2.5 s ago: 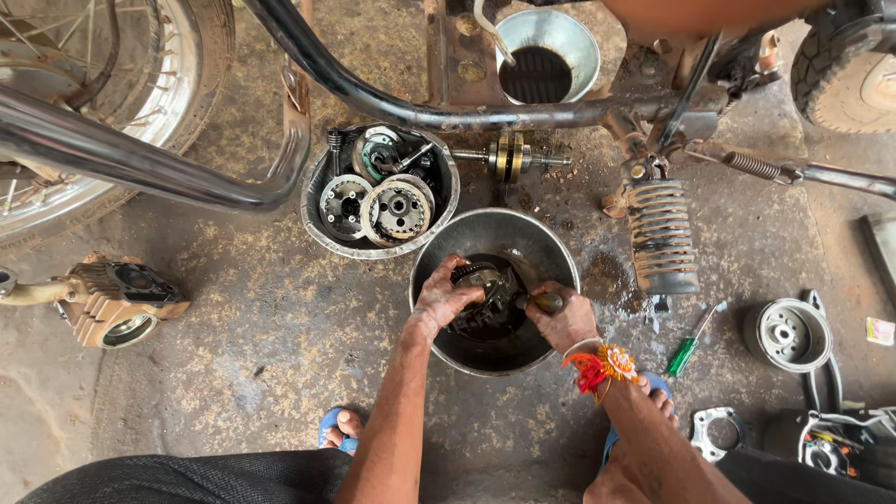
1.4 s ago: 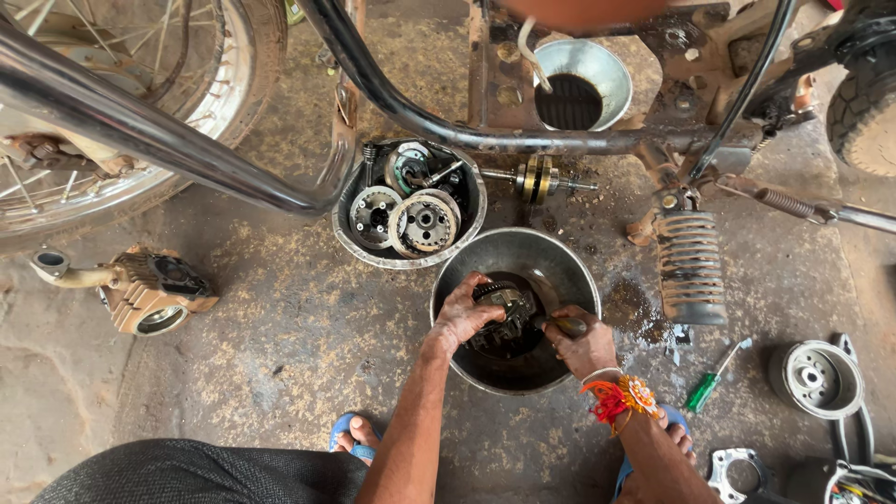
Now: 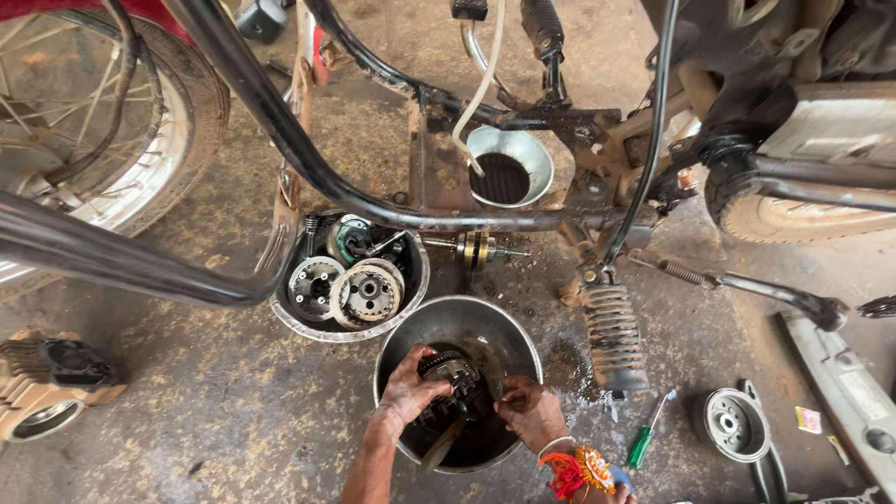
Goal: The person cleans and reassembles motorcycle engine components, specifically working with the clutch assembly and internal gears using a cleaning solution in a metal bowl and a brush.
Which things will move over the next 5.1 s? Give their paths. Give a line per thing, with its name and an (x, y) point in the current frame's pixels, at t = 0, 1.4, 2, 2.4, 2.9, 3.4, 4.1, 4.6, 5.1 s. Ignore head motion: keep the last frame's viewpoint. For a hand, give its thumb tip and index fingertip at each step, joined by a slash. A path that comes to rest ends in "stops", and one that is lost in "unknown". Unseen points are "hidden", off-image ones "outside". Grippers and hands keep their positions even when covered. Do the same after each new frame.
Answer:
wooden-handled cleaning brush: (445, 440) (486, 409) (501, 362) (507, 363) (506, 386) (501, 356) (515, 363) (504, 356) (517, 360)
right hand: (498, 408)/(503, 386) (471, 406)/(482, 394) (494, 362)/(493, 358) (490, 369)/(488, 363) (488, 381)/(494, 373) (483, 360)/(481, 357) (500, 365)/(495, 361) (494, 364)/(487, 355) (499, 368)/(499, 361)

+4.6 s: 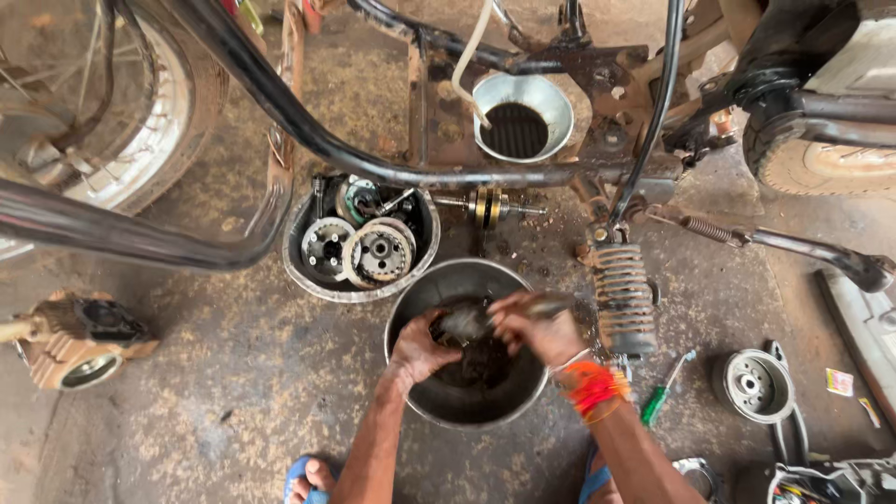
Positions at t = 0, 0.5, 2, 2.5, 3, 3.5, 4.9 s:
round metal clutch basket with gear: (459, 336) (454, 335) (452, 332) (449, 342) (474, 333) (498, 346) (508, 301)
wooden-handled cleaning brush: (515, 315) (530, 317) (503, 351) (507, 330) (540, 352) (527, 354) (527, 354)
left hand: (459, 354)/(447, 312) (461, 359)/(447, 312) (429, 308)/(440, 313) (431, 310)/(441, 316) (496, 336)/(475, 305) (523, 322)/(476, 275) (429, 234)/(498, 235)
right hand: (505, 322)/(498, 313) (512, 325)/(512, 318) (490, 360)/(496, 342) (483, 337)/(485, 340) (527, 347)/(530, 350) (558, 367)/(557, 367) outside

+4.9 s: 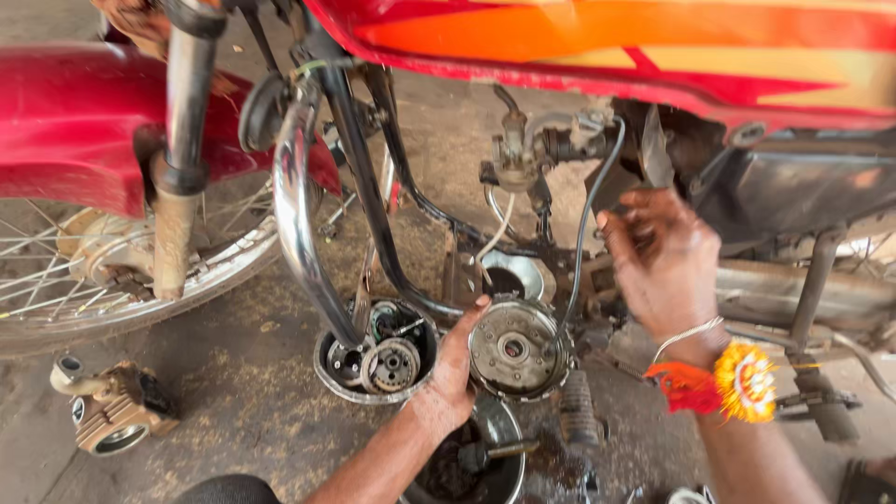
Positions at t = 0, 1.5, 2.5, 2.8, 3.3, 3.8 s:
round metal clutch basket with gear: (515, 347) (509, 361) (521, 361) (509, 354) (504, 335) (498, 324)
grey rubber fuel hose: (585, 217) (615, 231) (607, 231) (608, 229) (610, 233) (598, 234)
left hand: (480, 303)/(510, 313) (468, 310)/(504, 321) (490, 313)/(520, 321) (485, 307)/(504, 315) (485, 294)/(494, 300) (472, 279)/(493, 288)
right hand: (599, 221)/(626, 206) (579, 308)/(574, 309) (566, 308)/(557, 309) (579, 304)/(574, 304) (580, 313)/(573, 310) (565, 312)/(559, 316)

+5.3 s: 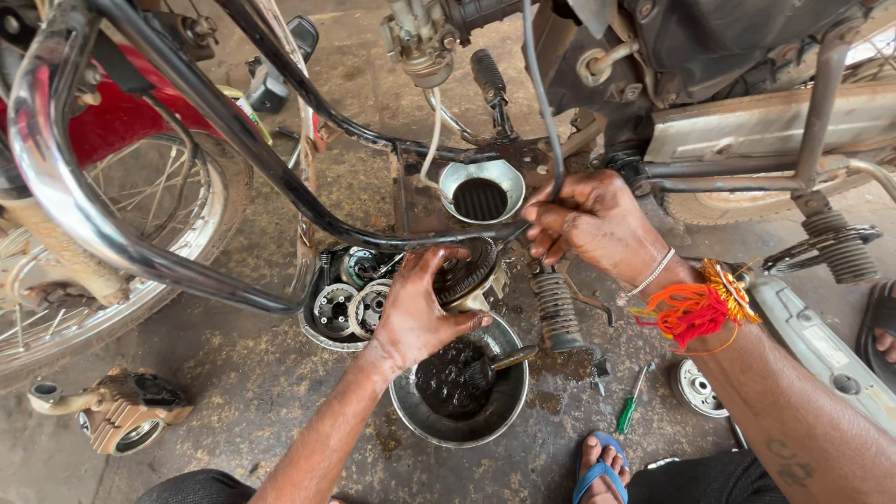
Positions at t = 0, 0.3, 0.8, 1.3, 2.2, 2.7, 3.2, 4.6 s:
round metal clutch basket with gear: (469, 273) (466, 277) (486, 287) (468, 279) (465, 288) (464, 282) (457, 285) (448, 311)
grey rubber fuel hose: (546, 112) (541, 116) (519, 120) (532, 119) (527, 122) (508, 102) (527, 168) (527, 168)
left hand: (487, 324)/(464, 255) (470, 346)/(484, 292) (476, 343)/(508, 305) (493, 335)/(469, 269) (421, 258)/(441, 254) (406, 254)/(440, 249) (406, 252)/(436, 246) (453, 287)/(450, 280)
right hand: (540, 211)/(531, 212) (536, 209)/(529, 210) (506, 222)/(500, 222) (525, 232)/(518, 233) (509, 219)/(506, 220) (503, 228)/(505, 211) (516, 34)/(527, 30) (617, 260)/(623, 246)

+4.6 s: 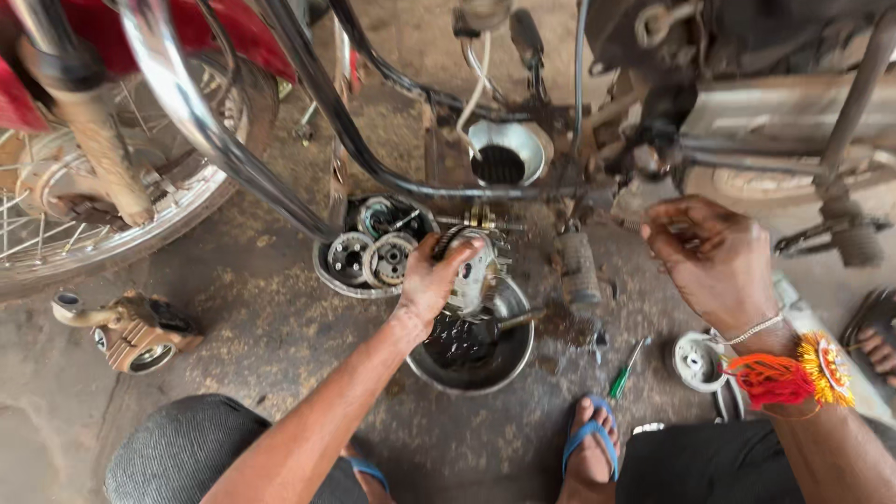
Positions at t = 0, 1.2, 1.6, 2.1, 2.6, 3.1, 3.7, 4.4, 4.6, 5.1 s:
round metal clutch basket with gear: (469, 269) (465, 285) (375, 310) (248, 370) (250, 394) stops
off-white cloth rag: hidden hidden hidden hidden hidden hidden hidden (601, 462) (549, 407) (503, 320)
left hand: (476, 245)/(471, 240) (486, 310)/(466, 272) (361, 283)/(363, 287) (208, 362)/(223, 378) (206, 383)/(228, 393) (194, 299)/(194, 303) outside/(338, 503) (522, 475)/(465, 403) (585, 431)/(528, 350) (454, 306)/(508, 294)
right hand: (647, 222)/(653, 209) (608, 260)/(612, 240) (606, 279)/(607, 258) (581, 308)/(583, 289) (558, 335)/(552, 308) (569, 349)/(568, 320) (559, 419)/(555, 380) (668, 405)/(600, 384) (578, 397)/(529, 366) (464, 385)/(522, 297)

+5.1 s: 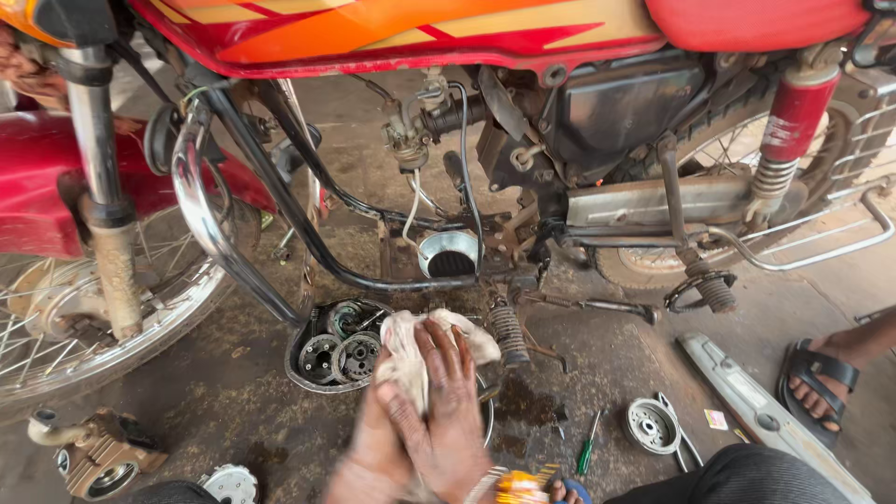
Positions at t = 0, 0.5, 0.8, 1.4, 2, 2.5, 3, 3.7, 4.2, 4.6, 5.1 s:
off-white cloth rag: (420, 353) (467, 458) (495, 368) (466, 433) (375, 497) hidden hidden hidden hidden hidden hidden
stack of clutch plate rings: (357, 358) (357, 358) (357, 358) (357, 358) (357, 358) (357, 358) (357, 358) (366, 344) (417, 391) (428, 412) (425, 422)
left hand: (392, 349)/(432, 343) (440, 368)/(493, 369) (449, 403)/(493, 408) (451, 495)/(460, 460) (387, 492)/(369, 434) outside (390, 458)/(383, 435) (371, 435)/(363, 427) (386, 374)/(395, 380) (414, 408)/(414, 411) (405, 420)/(413, 421)
right hand: (388, 389)/(421, 328) (472, 367)/(439, 379) (521, 321)/(482, 325) (451, 423)/(452, 409) (448, 411)/(443, 424) (448, 422)/(449, 429) (383, 345)/(390, 335) (381, 343)/(389, 339) (441, 400)/(441, 401) (483, 387)/(504, 391) (455, 400)/(458, 397)

